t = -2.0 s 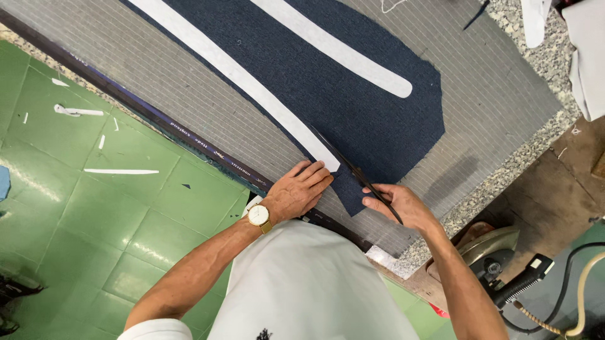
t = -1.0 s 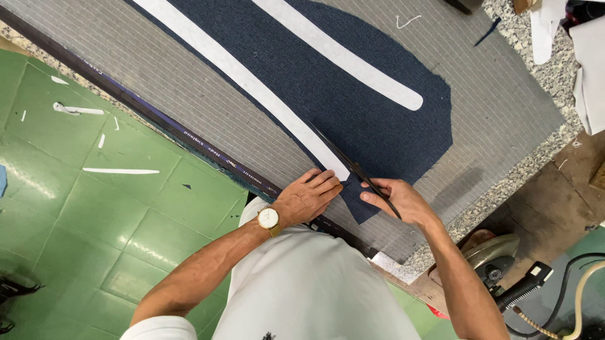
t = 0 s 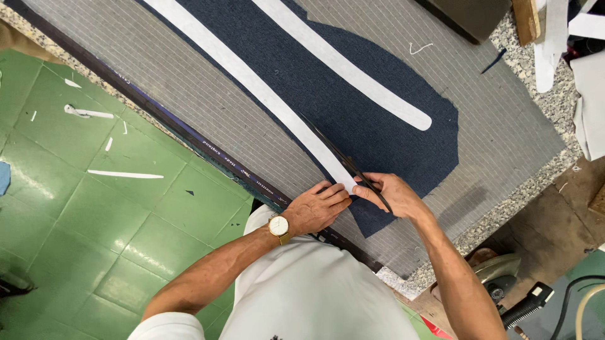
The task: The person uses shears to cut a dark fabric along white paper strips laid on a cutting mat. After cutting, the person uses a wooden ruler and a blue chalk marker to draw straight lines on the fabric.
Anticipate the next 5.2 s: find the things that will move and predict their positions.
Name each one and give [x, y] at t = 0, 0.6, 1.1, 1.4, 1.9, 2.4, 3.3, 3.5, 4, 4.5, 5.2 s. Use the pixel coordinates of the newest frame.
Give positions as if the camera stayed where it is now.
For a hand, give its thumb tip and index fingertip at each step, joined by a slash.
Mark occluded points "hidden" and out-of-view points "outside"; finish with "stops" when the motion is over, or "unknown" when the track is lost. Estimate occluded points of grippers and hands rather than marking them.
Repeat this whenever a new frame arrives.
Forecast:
large dark metal shears: [347, 161] [342, 156] [336, 149] [330, 141] [324, 138] [311, 122] [296, 107] [297, 107] [278, 90] [276, 86] [266, 77]
left hand: [340, 211]/[349, 201] [340, 211]/[347, 202] [340, 210]/[349, 201] [338, 212]/[348, 202] [338, 212]/[347, 202] [338, 211]/[347, 202] [338, 210]/[347, 202] [337, 211]/[347, 203] [335, 208]/[341, 203] [288, 170]/[295, 148] [231, 106]/[230, 72]
right hand: [351, 188]/[354, 179] [348, 183]/[352, 177] [344, 178]/[345, 170] [335, 169]/[340, 164] [330, 164]/[333, 159] [318, 149]/[325, 146] [302, 130]/[310, 132] [303, 131]/[310, 134] [283, 112]/[289, 123] [280, 108]/[295, 113] [268, 100]/[286, 103]

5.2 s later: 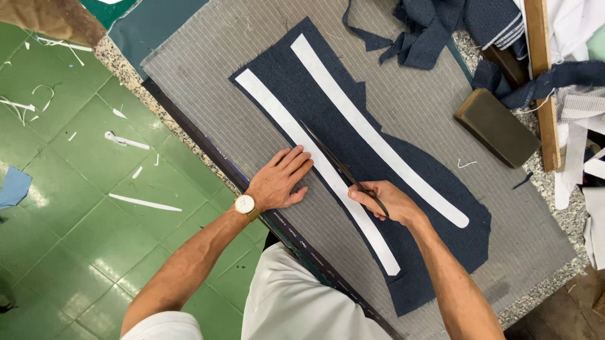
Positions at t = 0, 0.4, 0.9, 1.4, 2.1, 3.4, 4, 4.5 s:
large dark metal shears: [344, 170] [335, 161] [327, 152] [323, 146] [312, 132] [433, 187] [514, 254] [518, 270]
wooden ruler: [541, 72] [541, 72] [541, 72] [541, 72] [541, 72] [541, 72] [541, 72] [524, 59]
left hand: [308, 188]/[314, 161] [308, 187]/[314, 161] [307, 187]/[313, 161] [307, 186]/[313, 160] [307, 186]/[312, 159] [317, 191]/[320, 161] [336, 157]/[328, 142] [507, 75]/[501, 68]
right hand: [348, 193]/[354, 191] [338, 183]/[344, 183] [330, 173]/[336, 174] [325, 167]/[330, 171] [314, 154]/[320, 157] [419, 216]/[432, 204] [492, 269]/[493, 272] outside/[598, 149]

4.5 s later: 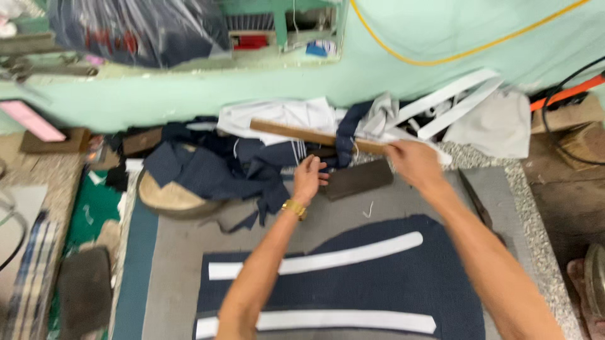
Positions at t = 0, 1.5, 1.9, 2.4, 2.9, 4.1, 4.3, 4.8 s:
wooden ruler: [320, 138] [271, 283] [319, 312] [282, 310] [258, 312] [300, 294] [303, 292] [301, 289]
blue tailor's chalk: hidden [427, 253] [428, 327] [415, 336] outside [387, 322] stops
narrow white strip edged with dark fabric: [317, 318] [317, 318] [317, 318] [317, 318] [312, 310] [317, 338] stops
left hand: [317, 159]/[314, 154] [253, 290]/[256, 289] [310, 331]/[312, 329] [273, 329]/[274, 327] [257, 322]/[256, 314] [273, 314]/[279, 315] [272, 316]/[260, 314] [296, 308]/[265, 302]
right hand: [386, 148]/[385, 150] [430, 258]/[426, 253] [433, 329]/[428, 324] [417, 339]/[414, 335] outside [390, 325]/[387, 319] stops

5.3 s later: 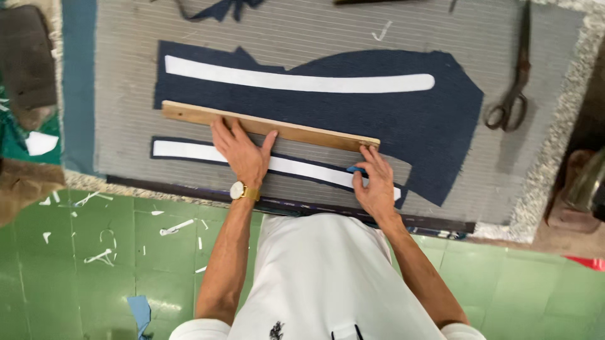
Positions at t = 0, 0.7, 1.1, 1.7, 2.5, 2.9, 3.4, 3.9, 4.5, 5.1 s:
wooden ruler: [270, 127] [275, 134] [285, 144] [282, 138] [278, 136] [278, 137] [278, 138] [278, 138] [274, 137] [273, 135]
blue tailor's chalk: [354, 170] [363, 181] [374, 188] [369, 186] [369, 184] [370, 182] [370, 179] [254, 124] [174, 102] [185, 105]
left hand: [279, 132]/[236, 119] [293, 138]/[245, 124] [294, 147]/[249, 135] [293, 140]/[251, 128] [296, 139]/[247, 127] stops
right hand: [357, 173]/[355, 168] [366, 185]/[363, 180] [378, 189]/[374, 186] [374, 188]/[371, 185] [374, 185]/[371, 183] [375, 183]/[372, 182] [377, 181]/[373, 180] [260, 124]/[255, 118] [184, 104]/[170, 96] [194, 105]/[184, 102]

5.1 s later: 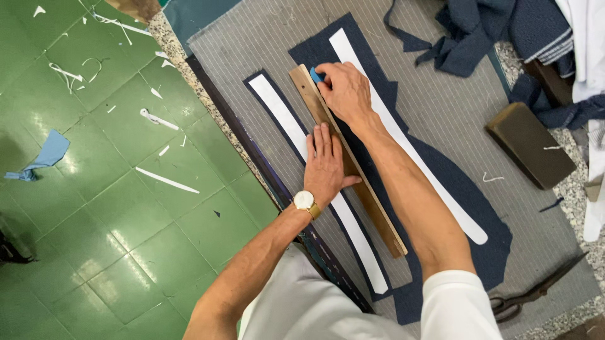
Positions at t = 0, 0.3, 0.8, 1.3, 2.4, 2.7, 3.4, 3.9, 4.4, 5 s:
wooden ruler: [348, 161] [350, 162] [350, 164] [349, 166] [345, 178] [344, 175] [361, 173] stops
blue tailor's chalk: [316, 75] [356, 146] [453, 273] [396, 216] [395, 274] [387, 272] [392, 269] [397, 271] [395, 266] [401, 266]
left hand: [361, 180]/[333, 135] [362, 184]/[337, 134] [362, 185]/[335, 134] [365, 187]/[336, 136] [315, 124]/[291, 94] [304, 112]/[287, 77] [322, 112]/[311, 82] [320, 114]/[307, 81] [322, 113]/[308, 84] [342, 139]/[318, 105]
right hand: [321, 82]/[317, 71] [359, 155]/[356, 146] [453, 285]/[456, 275] [399, 227]/[401, 218] [398, 284]/[398, 276] [388, 281]/[389, 273] [396, 279]/[394, 271] [398, 279]/[400, 272] [398, 276]/[396, 269] [403, 276]/[400, 270]

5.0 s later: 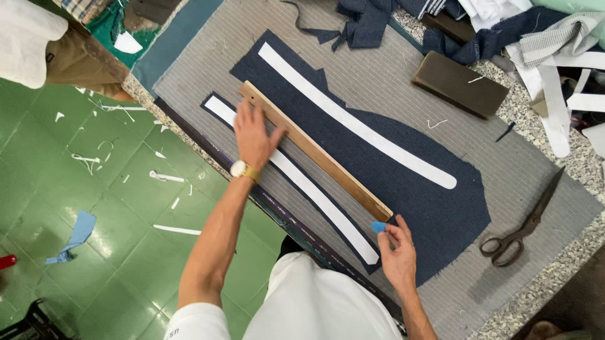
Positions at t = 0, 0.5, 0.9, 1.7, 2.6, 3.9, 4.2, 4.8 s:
wooden ruler: [317, 151] [313, 149] [313, 147] [308, 145] [306, 145] [309, 144] [311, 149] [311, 148]
blue tailor's chalk: [379, 227] [396, 196] [382, 183] [342, 159] [349, 164] [295, 94] [278, 87] [252, 77]
left hand: [287, 124]/[261, 103] [341, 172]/[301, 134] [343, 172]/[302, 135] [342, 171]/[302, 136] [341, 170]/[304, 136] [340, 168]/[301, 134] [340, 169]/[300, 136] [340, 172]/[304, 138]
right hand: [382, 235]/[380, 231] [399, 204]/[400, 197] [384, 189]/[386, 184] [345, 161]/[348, 156] [353, 168]/[355, 162] [301, 99]/[301, 96] [286, 90]/[285, 85] [257, 84]/[253, 72]

